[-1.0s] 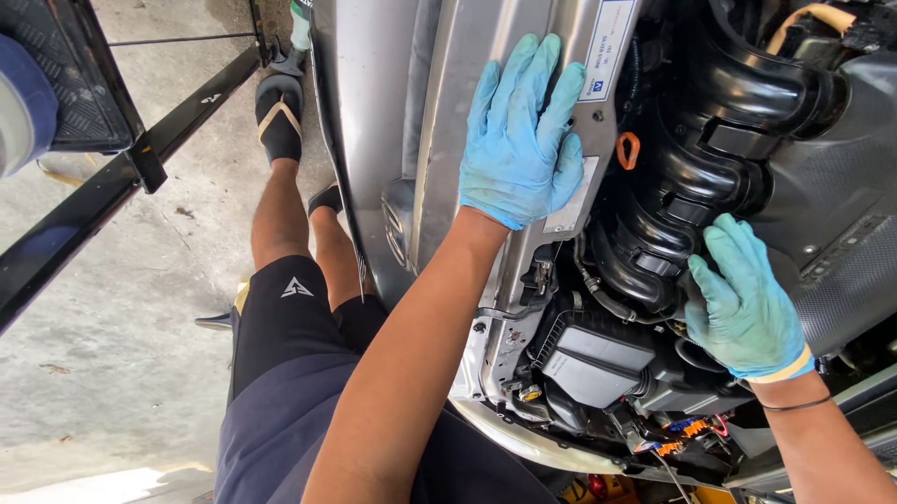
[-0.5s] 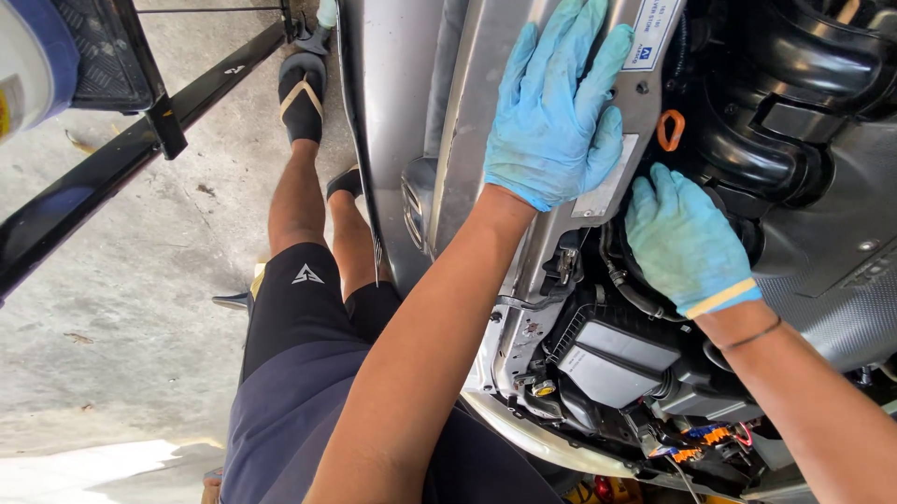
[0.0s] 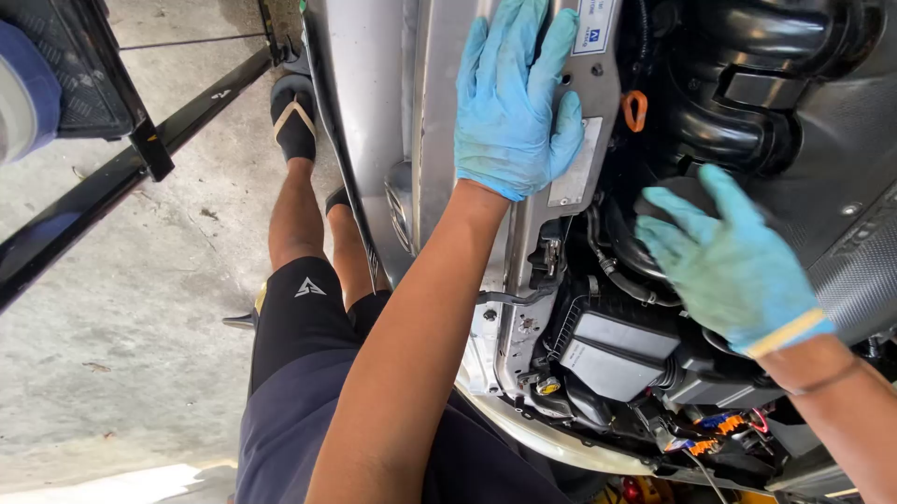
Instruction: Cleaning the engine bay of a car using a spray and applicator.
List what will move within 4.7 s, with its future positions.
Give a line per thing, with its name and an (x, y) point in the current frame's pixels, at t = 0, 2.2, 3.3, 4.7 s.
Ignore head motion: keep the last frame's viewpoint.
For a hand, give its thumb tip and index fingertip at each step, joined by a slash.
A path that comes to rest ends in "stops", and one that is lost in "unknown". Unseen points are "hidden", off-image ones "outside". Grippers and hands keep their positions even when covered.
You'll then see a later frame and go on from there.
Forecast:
round black foam applicator pad: (690, 213) (606, 179) (614, 210) (650, 173)
left hand: (568, 94)/(566, 11) (572, 101)/(575, 13) (571, 96)/(565, 29) (560, 95)/(560, 12)
right hand: (672, 268)/(636, 221) (580, 216)/(568, 195) (589, 263)/(592, 221) (613, 212)/(611, 175)

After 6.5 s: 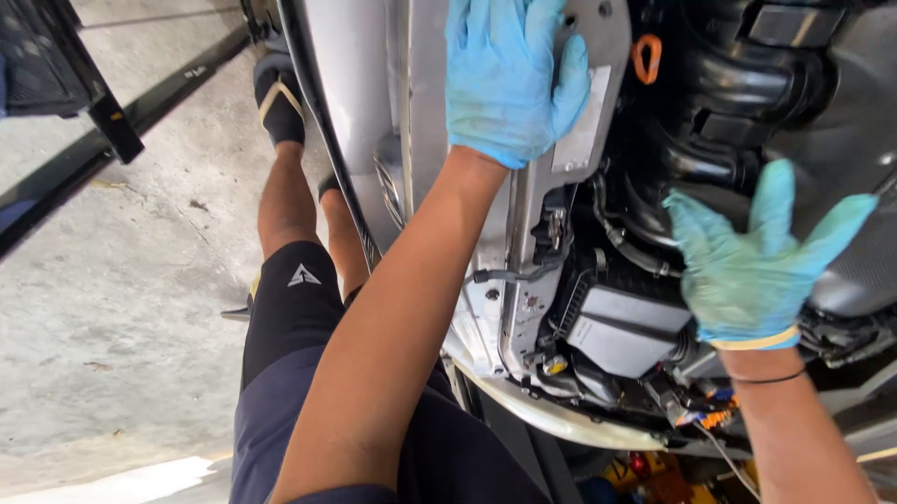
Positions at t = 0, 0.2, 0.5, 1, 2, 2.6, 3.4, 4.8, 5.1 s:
round black foam applicator pad: (715, 213) (707, 201) (685, 192) (636, 146) (705, 249) (579, 279) (635, 192) (632, 229) (634, 278)
left hand: (571, 34)/outside (586, 36)/outside (588, 23)/outside unknown
right hand: (724, 229)/(864, 177) (762, 217)/(804, 156) (679, 230)/(787, 155) (598, 213)/(594, 189) (809, 273)/(752, 231) (604, 286)/(601, 267) (636, 209)/(637, 199) (615, 224)/(628, 228) (599, 304)/(638, 305)

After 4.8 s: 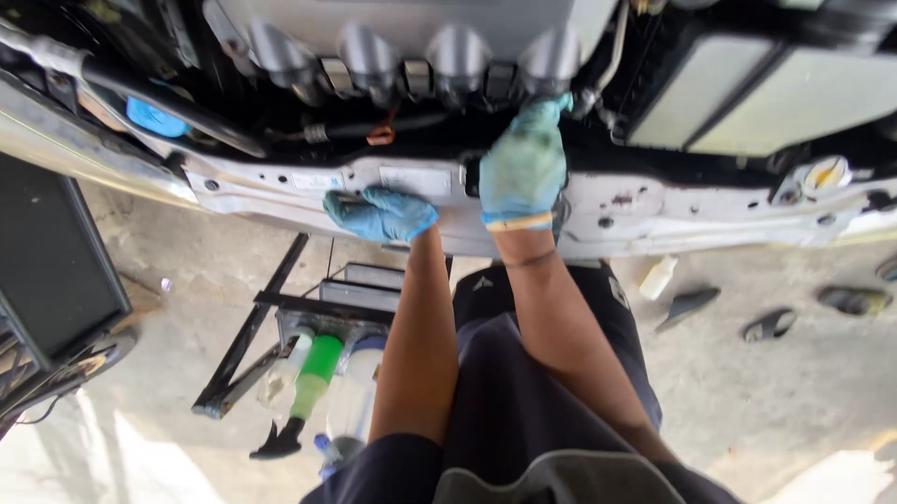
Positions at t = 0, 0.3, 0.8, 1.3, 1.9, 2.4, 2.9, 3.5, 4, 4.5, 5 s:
round black foam applicator pad: (540, 106) (549, 157) (545, 92) (524, 102) (599, 48) (532, 9) outside outside outside outside outside
left hand: (358, 194)/(332, 199) (366, 189)/(340, 192) (365, 204)/(335, 214) (364, 179)/(333, 188) (377, 197)/(347, 203) (379, 179)/(349, 185) (363, 186)/(331, 195) (361, 187)/(325, 193) (354, 185)/(318, 193) (354, 189)/(318, 198) (305, 209)/(271, 229)
right hand: (517, 134)/(533, 114) (563, 199)/(591, 155) (518, 122)/(508, 96) (521, 115)/(507, 98) (565, 100)/(562, 88) (529, 32)/outside outside outside (471, 5)/outside (538, 37)/outside (442, 46)/outside

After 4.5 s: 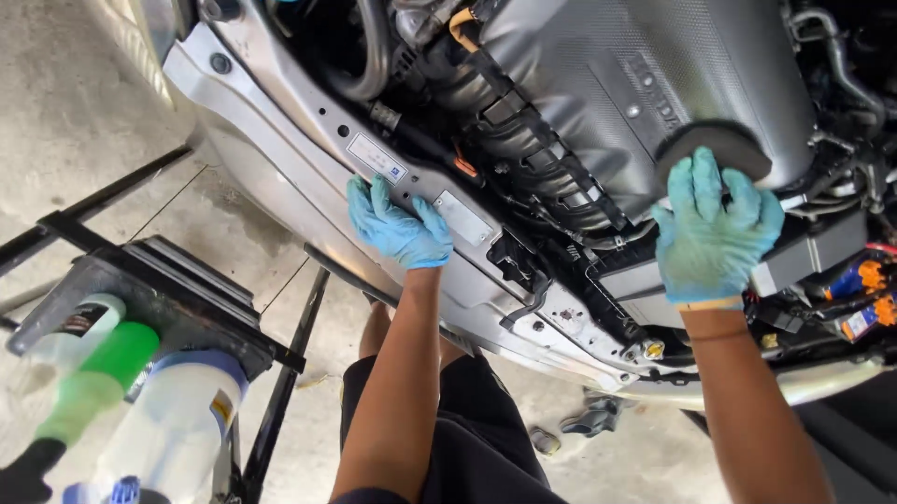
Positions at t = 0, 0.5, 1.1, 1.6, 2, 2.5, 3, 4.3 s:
round black foam applicator pad: (712, 161) (672, 131) (704, 182) (667, 193) (638, 202) (642, 283) (620, 297) (626, 278)
small clear spray bottle with white trigger: (67, 343) (67, 343) (67, 343) (67, 343) (67, 343) (67, 352) (338, 327) (608, 174)
left hand: (414, 198)/(371, 181) (363, 186)/(299, 178) (369, 235)/(324, 208) (79, 367)/outside (42, 395)/outside (78, 363)/(22, 342) (292, 272)/(277, 256) (672, 163)/(625, 136)
right hand: (652, 201)/(678, 164) (619, 166)/(637, 115) (677, 222)/(685, 187) (609, 136)/(627, 98) (633, 248)/(633, 218) (642, 302)/(658, 273) (625, 311)/(639, 285) (628, 302)/(651, 272)

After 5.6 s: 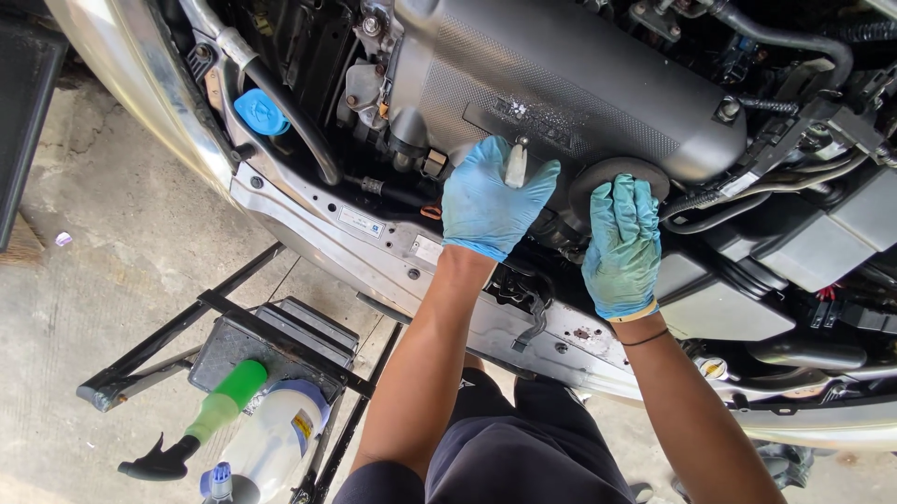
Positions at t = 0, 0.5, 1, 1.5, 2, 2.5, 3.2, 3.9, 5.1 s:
round black foam applicator pad: (618, 193) (516, 111) (571, 141) (549, 145) (539, 126) (591, 162) (579, 157) (479, 104) (594, 176)
small clear spray bottle with white trigger: (513, 174) (468, 235) (439, 288) (431, 285) (427, 291) (403, 333) (440, 347) (463, 347) (527, 199)
left hand: (553, 162)/(519, 164) (503, 207)/(480, 217) (468, 261)/(453, 259) (458, 262)/(442, 253) (451, 272)/(435, 267) (425, 297)/(411, 289) (464, 312)/(453, 298) (485, 311)/(476, 299) (559, 179)/(526, 190)
right hand: (602, 229)/(602, 187) (535, 170)/(511, 128) (563, 172)/(541, 138) (555, 180)/(527, 139) (544, 172)/(527, 136) (597, 201)/(576, 158) (568, 209)/(538, 156) (463, 171)/(480, 106) (554, 226)/(588, 175)

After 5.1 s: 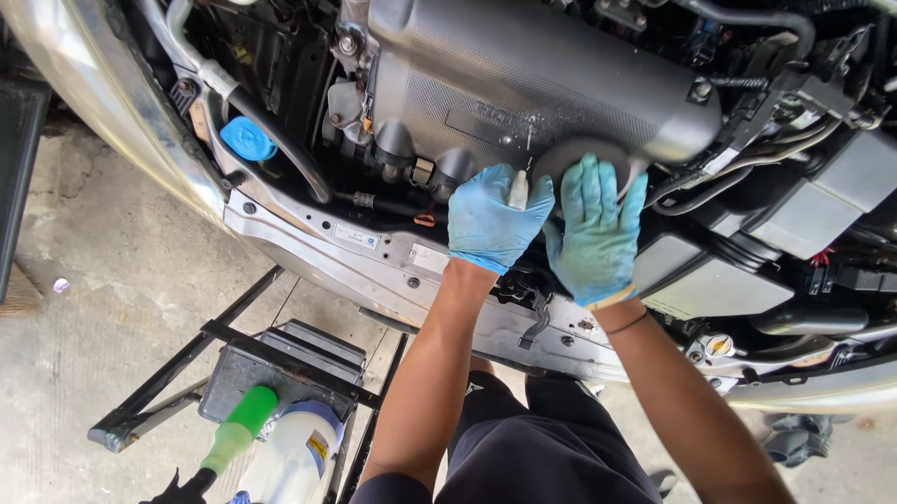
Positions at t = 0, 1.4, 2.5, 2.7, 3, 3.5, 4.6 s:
round black foam applicator pad: (580, 171) (520, 127) (538, 125) (596, 126) (693, 129) (653, 41) hidden
small clear spray bottle with white trigger: (517, 199) (455, 283) (438, 370) (443, 382) (431, 370) (467, 379) (416, 413)
left hand: (547, 177)/(515, 191) (481, 255)/(461, 252) (455, 320)/(443, 316) (462, 326)/(450, 315) (449, 319)/(437, 309) (480, 320)/(473, 312) (435, 369)/(426, 363)
right hand: (547, 223)/(575, 170) (537, 183)/(526, 127) (481, 195)/(530, 119) (438, 76)/outside (677, 158)/(689, 114) (642, 93)/(671, 31) (408, 23)/(417, 24)

